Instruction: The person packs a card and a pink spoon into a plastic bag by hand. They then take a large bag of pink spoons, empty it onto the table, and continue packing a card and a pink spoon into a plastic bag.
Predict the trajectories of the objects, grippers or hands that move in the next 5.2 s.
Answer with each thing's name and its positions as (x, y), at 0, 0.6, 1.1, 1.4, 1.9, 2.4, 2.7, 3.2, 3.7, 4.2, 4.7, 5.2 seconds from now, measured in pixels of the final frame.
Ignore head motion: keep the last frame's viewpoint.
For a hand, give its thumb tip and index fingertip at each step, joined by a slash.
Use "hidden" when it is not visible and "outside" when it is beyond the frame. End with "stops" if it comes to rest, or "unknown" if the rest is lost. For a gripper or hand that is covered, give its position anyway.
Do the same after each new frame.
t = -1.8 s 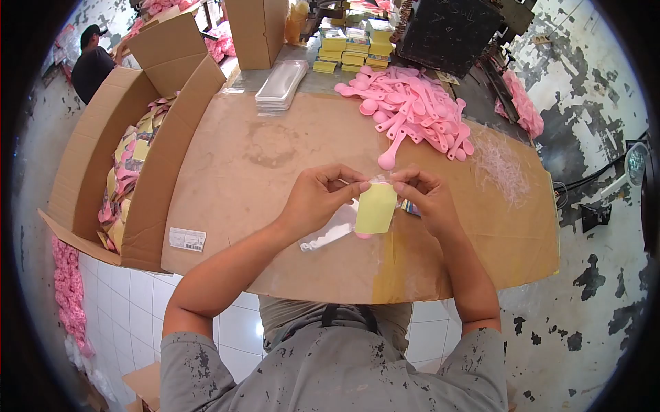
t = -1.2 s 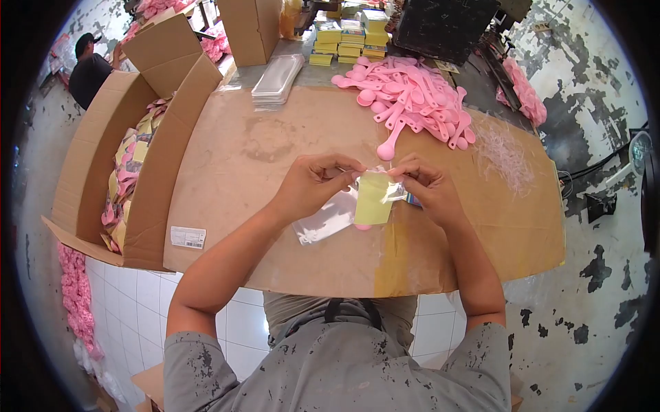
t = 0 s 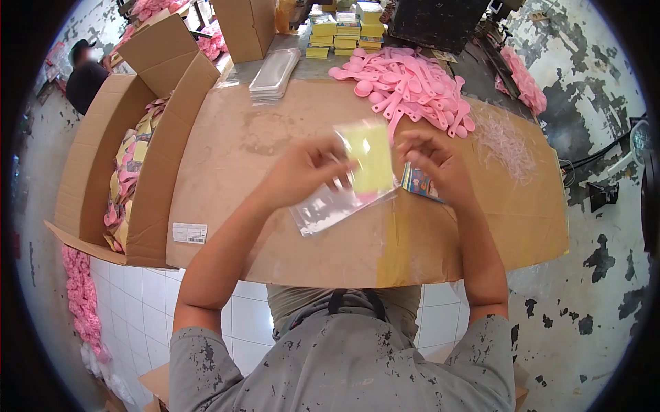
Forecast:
clear plastic bag: (335, 207) (353, 194) (349, 189) (345, 187) (350, 194) (355, 191) (353, 190) (346, 184) (351, 195) (347, 210) (364, 186) (352, 200)
blue picture card with yellow back: (422, 183) (427, 181) (390, 177) (395, 157) (387, 172) (370, 174) (359, 182) (352, 174) (350, 196) (346, 222) (365, 194) (351, 210)
pink plastic spoon: (394, 125) (394, 125) (394, 125) (394, 125) (394, 125) (394, 125) (394, 125) (397, 143) (388, 170) (353, 209) (365, 180) (354, 236)
left hand: (343, 159)/(346, 150) (356, 173)/(351, 161) (353, 158)/(349, 149) (359, 168)/(357, 153) (367, 182)/(365, 160) (364, 180)/(367, 154) (366, 179)/(369, 161) (359, 165)/(365, 157) (366, 176)/(371, 164) (366, 192)/(381, 176) (366, 196)/(385, 164) (360, 174)/(367, 150)
right hand: (410, 156)/(403, 137) (434, 177)/(435, 168) (401, 173)/(394, 162) (408, 154)/(403, 140) (402, 168)/(394, 155) (396, 167)/(392, 157) (400, 147)/(390, 129) (413, 148)/(405, 142) (410, 165)/(401, 157) (400, 180)/(377, 147) (399, 157)/(394, 147) (381, 153)/(378, 141)

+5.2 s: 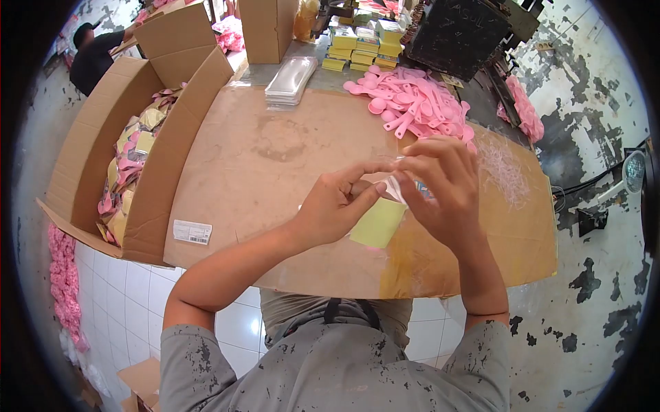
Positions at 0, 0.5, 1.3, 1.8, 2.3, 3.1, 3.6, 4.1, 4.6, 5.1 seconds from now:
clear plastic bag: (379, 214) (378, 221) (381, 207) (381, 202) (383, 204) (383, 203) (384, 204) (383, 203) (388, 183) hidden
blue picture card with yellow back: (378, 224) (376, 231) (381, 210) (381, 203) (381, 205) (382, 205) (384, 204) (383, 203) (387, 182) hidden
pink plastic spoon: (372, 248) (375, 243) (380, 234) (382, 227) (381, 231) (381, 230) (383, 231) (383, 232) (388, 215) hidden
blue picture card with yellow back: (424, 191) (424, 191) (424, 191) (424, 191) (424, 191) (424, 191) (424, 191) (424, 191) (424, 191) (435, 203)
left hand: (381, 191)/(388, 168) (380, 205)/(390, 173) (376, 179)/(384, 174) (378, 179)/(382, 176) (374, 183)/(383, 173) (369, 184)/(380, 178) (368, 177)/(380, 178) (373, 183)/(381, 176) (376, 191)/(378, 180) (365, 182)/(363, 166)
right hand: (406, 173)/(407, 162) (430, 155)/(435, 151) (402, 198)/(397, 179) (400, 185)/(397, 175) (406, 185)/(400, 176) (409, 191)/(402, 183) (411, 191)/(403, 183) (406, 190)/(401, 172) (410, 189)/(405, 173) (441, 200)/(441, 189)

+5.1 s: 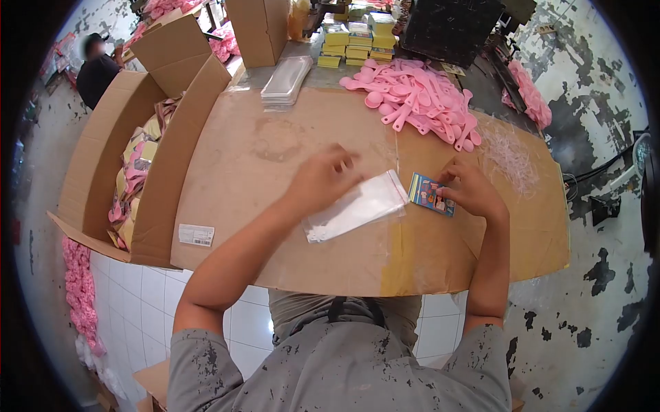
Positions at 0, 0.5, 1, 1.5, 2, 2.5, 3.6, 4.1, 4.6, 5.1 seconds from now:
clear plastic bag: (359, 207) (361, 206) (350, 198) (354, 201) (361, 202) (367, 196) (354, 204) stops
blue picture card with yellow back: (434, 196) (421, 189) (404, 182) (412, 173) (390, 182) (371, 188) (354, 205) stops
pink plastic spoon: hidden hidden hidden hidden hidden hidden hidden (426, 158) (401, 164) (397, 183)
left hand: (360, 178)/(358, 162) (359, 183)/(358, 178) (362, 171)/(362, 153) (367, 182)/(366, 155) (371, 189)/(373, 164) (369, 190)/(374, 170) stops
right hand: (443, 192)/(443, 181) (429, 190)/(426, 183) (410, 179)/(408, 169) (419, 168)/(418, 152) (410, 173)/(410, 150) (395, 183)/(393, 173) (422, 162)/(420, 144) (429, 167)/(434, 157) (417, 177)/(406, 156) (414, 186)/(410, 177)

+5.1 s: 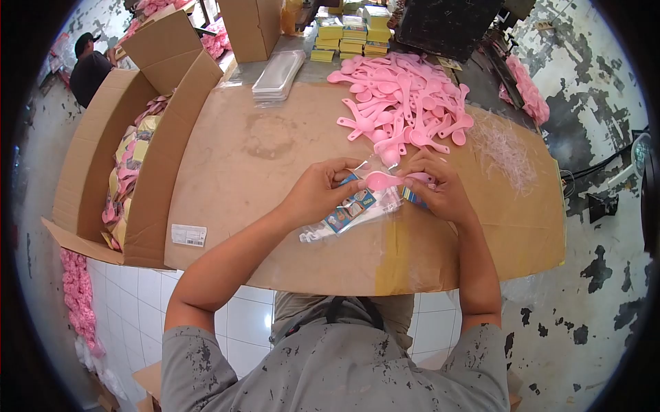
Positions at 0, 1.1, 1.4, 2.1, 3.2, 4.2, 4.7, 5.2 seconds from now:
clear plastic bag: (351, 203) (369, 220) (387, 192) (360, 233) (371, 200) (375, 202) (374, 195) (362, 163)
blue picture card with yellow back: (349, 205) (375, 235) (390, 205) (358, 242) (370, 203) (374, 203) (374, 197) (364, 163)
pink plastic spoon: (392, 180) (370, 227) (388, 204) (334, 252) hidden (365, 231) (364, 226) (357, 199)
left hand: (363, 185)/(368, 169) (374, 200)/(388, 180) (382, 228)/(397, 186) (370, 214)/(382, 175) (361, 169)/(364, 154) (358, 180)/(365, 171) (357, 174)/(364, 165) (344, 165)/(346, 157)
right hand: (409, 184)/(405, 174) (394, 210)/(388, 205) (411, 184)/(407, 174) (387, 179)/(387, 170) (387, 185)/(380, 165) (396, 183)/(388, 175) (390, 190)/(385, 165) (408, 174)/(404, 147)

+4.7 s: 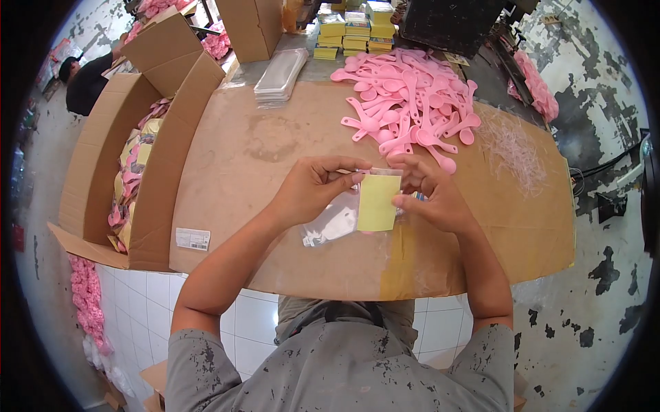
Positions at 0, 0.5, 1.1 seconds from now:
clear plastic bag: (378, 200) (365, 166) hidden
blue picture card with yellow back: (378, 202) (367, 166) hidden
pink plastic spoon: (368, 232) (361, 204) hidden
left hand: (360, 178)/(368, 168) (347, 170)/(348, 160) (363, 189)/(361, 175)
right hand: (395, 195)/(390, 168) (414, 178)/(410, 149) (445, 193)/(448, 177)

